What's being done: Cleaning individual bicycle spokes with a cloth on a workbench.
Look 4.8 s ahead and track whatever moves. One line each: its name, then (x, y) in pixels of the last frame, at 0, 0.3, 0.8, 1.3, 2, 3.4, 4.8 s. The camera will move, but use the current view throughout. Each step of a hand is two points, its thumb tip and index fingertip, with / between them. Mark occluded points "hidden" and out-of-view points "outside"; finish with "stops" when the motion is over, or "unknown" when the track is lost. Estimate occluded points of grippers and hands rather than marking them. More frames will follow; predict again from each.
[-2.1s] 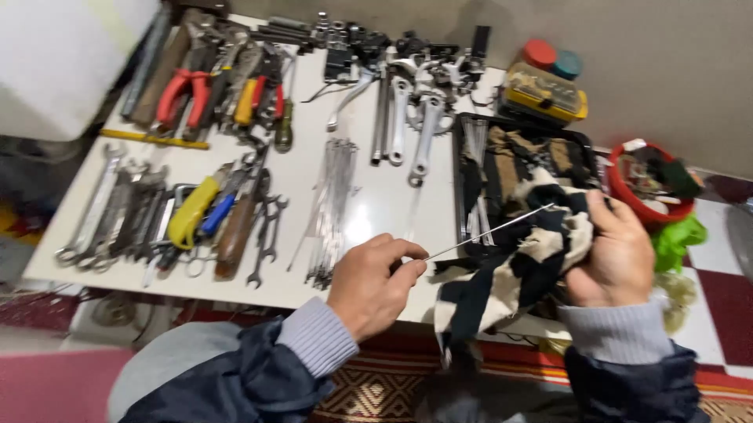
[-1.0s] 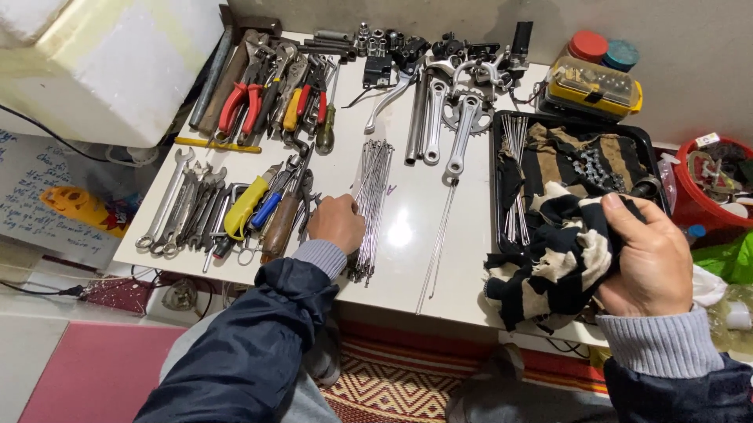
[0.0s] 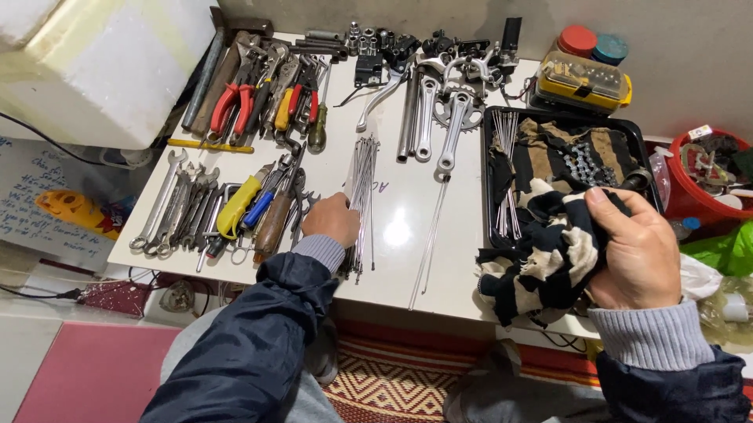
black and cream striped cloth: (545, 253) (545, 252) (545, 247) (521, 257) (459, 275) (485, 269) (512, 183)
thin metal bicycle spoke: (433, 235) (433, 235) (433, 235) (433, 235) (434, 233) (468, 208) (488, 173)
left hand: (352, 211)/(345, 213) (352, 205)/(344, 211) (354, 209)/(345, 210) (422, 273)/(409, 278) (420, 275)/(409, 276) (458, 229)/(466, 223) (429, 212)/(433, 213)
right hand: (590, 191)/(595, 194) (585, 191)/(592, 193) (584, 177)/(587, 182) (534, 184)/(542, 181) (463, 318)/(448, 267) (458, 223)/(460, 228) (552, 112)/(531, 127)

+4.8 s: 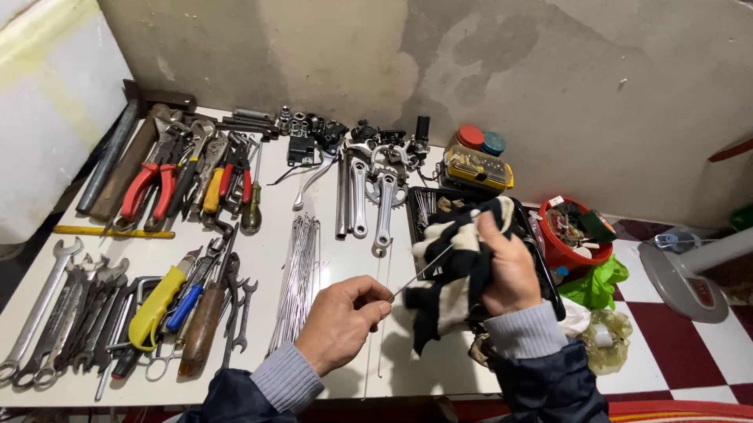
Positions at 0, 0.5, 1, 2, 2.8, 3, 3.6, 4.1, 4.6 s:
black and cream striped cloth: (456, 273) (420, 306) (455, 280) (432, 304) (434, 302) (417, 319) (456, 290) (442, 298) (474, 288)
thin metal bicycle spoke: (433, 261) (445, 234) (443, 266) (453, 243) (455, 245) (453, 240) (461, 252) (420, 253) (411, 276)
left hand: (388, 305)/(392, 305) (401, 294)/(403, 288) (401, 309)/(403, 309) (406, 296)/(412, 294) (401, 300)/(405, 295) (403, 295)/(407, 289) (406, 307)/(412, 305) (398, 277)/(394, 286) (393, 275)/(387, 294)
right hand: (483, 217)/(465, 224) (429, 251)/(424, 251) (480, 229)/(472, 242) (438, 257)/(433, 258) (431, 248)/(433, 255) (409, 275)/(412, 279) (465, 242)/(465, 248) (453, 243)/(451, 246) (472, 254)/(477, 246)

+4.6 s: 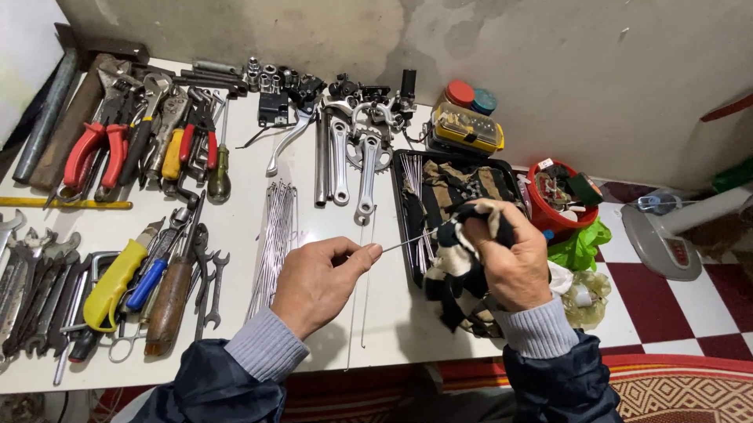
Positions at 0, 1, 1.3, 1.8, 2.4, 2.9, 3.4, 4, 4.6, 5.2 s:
black and cream striped cloth: (461, 258) (457, 282) (454, 293) (447, 289) (442, 291) (452, 275) (441, 292) (441, 294) (439, 303) (437, 287)
thin metal bicycle spoke: (394, 247) (359, 262) (355, 259) (352, 265) (344, 266) (341, 255) (344, 270) (342, 274) (340, 271) (342, 278)
left hand: (374, 247)/(367, 266) (357, 262)/(346, 276) (357, 263)/(344, 271) (362, 266)/(353, 273) (361, 263)/(354, 273) (354, 248)/(347, 261) (363, 272)/(352, 278) (362, 265)/(352, 284) (372, 268)/(353, 274) (366, 267)/(356, 284)
right hand: (460, 221)/(466, 212) (445, 253)/(448, 241) (446, 252)/(446, 255) (440, 254)/(442, 254) (436, 254)/(437, 252) (460, 233)/(459, 233) (438, 258)/(438, 252) (434, 265)/(430, 250) (437, 269)/(435, 257) (432, 269)/(428, 252)

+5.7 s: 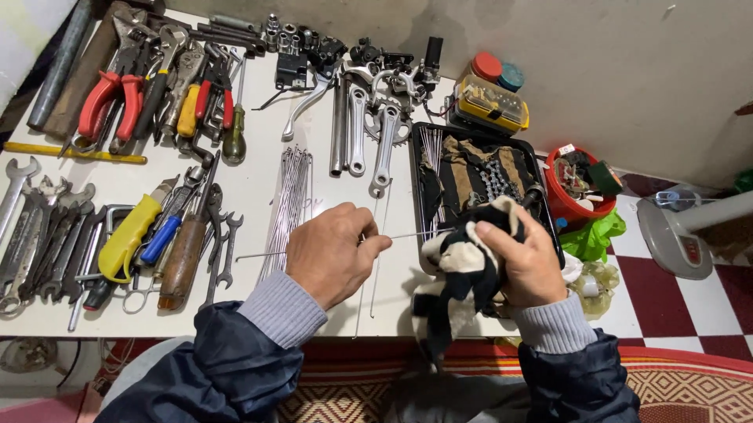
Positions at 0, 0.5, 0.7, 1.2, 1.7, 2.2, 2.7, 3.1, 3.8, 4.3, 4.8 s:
black and cream striped cloth: (467, 264) (456, 273) (467, 269) (449, 271) (453, 264) (443, 281) (449, 276) (447, 293) (438, 284) (483, 232) (470, 241)
thin metal bicycle spoke: (356, 242) (358, 243) (354, 241) (355, 245) (355, 250) (355, 251) (359, 251) (361, 249) (411, 218) (467, 197) (508, 201)
left hand: (385, 242)/(369, 245) (385, 236)/(375, 248) (380, 238)/(368, 248) (385, 246)/(371, 253) (386, 244)/(373, 261) (384, 250)/(375, 260) (395, 245)/(380, 258) (397, 248)/(381, 253) (419, 217)/(423, 214) (436, 241)/(449, 244) (445, 253)/(453, 261)
right hand: (467, 229)/(476, 208) (451, 244)/(451, 221) (468, 242)/(469, 210) (448, 246)/(450, 245) (451, 250)/(469, 204) (441, 255)/(441, 242) (452, 256)/(452, 242) (449, 249)/(455, 240) (447, 248)/(458, 228) (510, 213)/(509, 194) (475, 234)/(479, 223)

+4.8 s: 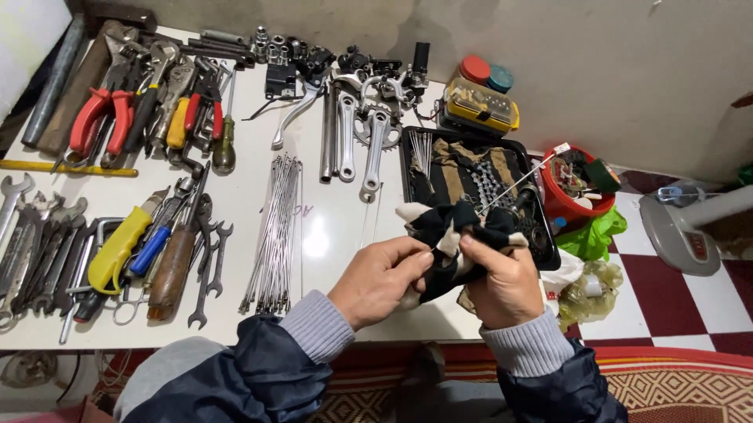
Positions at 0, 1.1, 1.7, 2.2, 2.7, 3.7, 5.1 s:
black and cream striped cloth: (456, 244) (505, 240) (512, 233) (454, 263) (524, 224) (517, 229) (431, 283)
thin metal bicycle spoke: (492, 203) (488, 233) (492, 230) (496, 210) (493, 232) (488, 235) (485, 205)
left hand: (431, 257)/(440, 265) (417, 279)/(423, 278) (413, 282)/(418, 274) (421, 272)/(418, 266) (409, 284)/(408, 283) (404, 282)/(414, 286) (413, 275)/(414, 270)
right hand: (461, 237)/(464, 226) (528, 206)/(539, 192) (545, 197)/(553, 183) (450, 244)/(455, 228) (555, 192)/(562, 180) (552, 193)/(553, 181) (426, 260)/(438, 234)

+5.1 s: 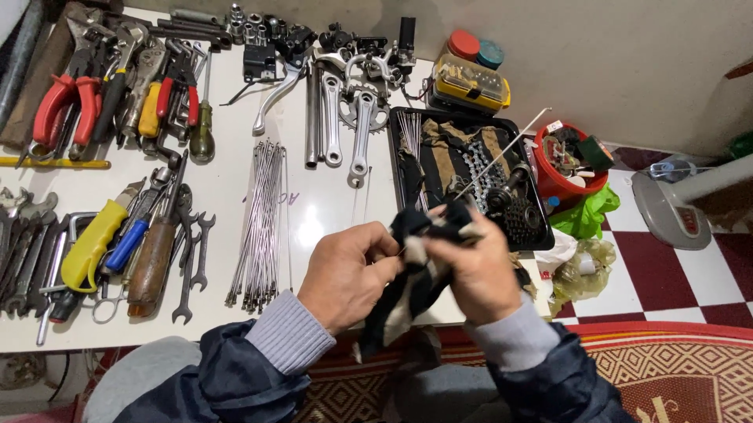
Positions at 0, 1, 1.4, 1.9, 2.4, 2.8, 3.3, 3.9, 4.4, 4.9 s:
black and cream striped cloth: (418, 268) (481, 235) (483, 228) (481, 238) (473, 241) (476, 243) (482, 245) (483, 246) (482, 240) (454, 250)
thin metal bicycle spoke: (471, 184) (390, 213) (374, 230) hidden hidden hidden hidden hidden hidden hidden
thin metal bicycle spoke: (353, 226) (353, 226) (353, 226) (353, 226) (353, 226) (353, 226) (353, 226) (353, 226) (344, 263) (355, 278)
left hand: (398, 260)/(399, 254) (364, 222)/(368, 219) (368, 231)/(372, 229) (384, 279)/(392, 281) (293, 233)/(299, 233) (266, 224)/(272, 226) (265, 223)/(268, 219) (334, 273)/(330, 281) (340, 265)/(331, 275) (357, 274)/(354, 257)
right hand: (412, 244)/(424, 217) (482, 208)/(506, 176) (488, 211)/(508, 182) (510, 208)/(519, 181) (486, 210)/(496, 193) (492, 215)/(501, 196) (499, 216)/(506, 200) (499, 216)/(510, 202) (504, 209)/(499, 194) (471, 210)/(471, 210)

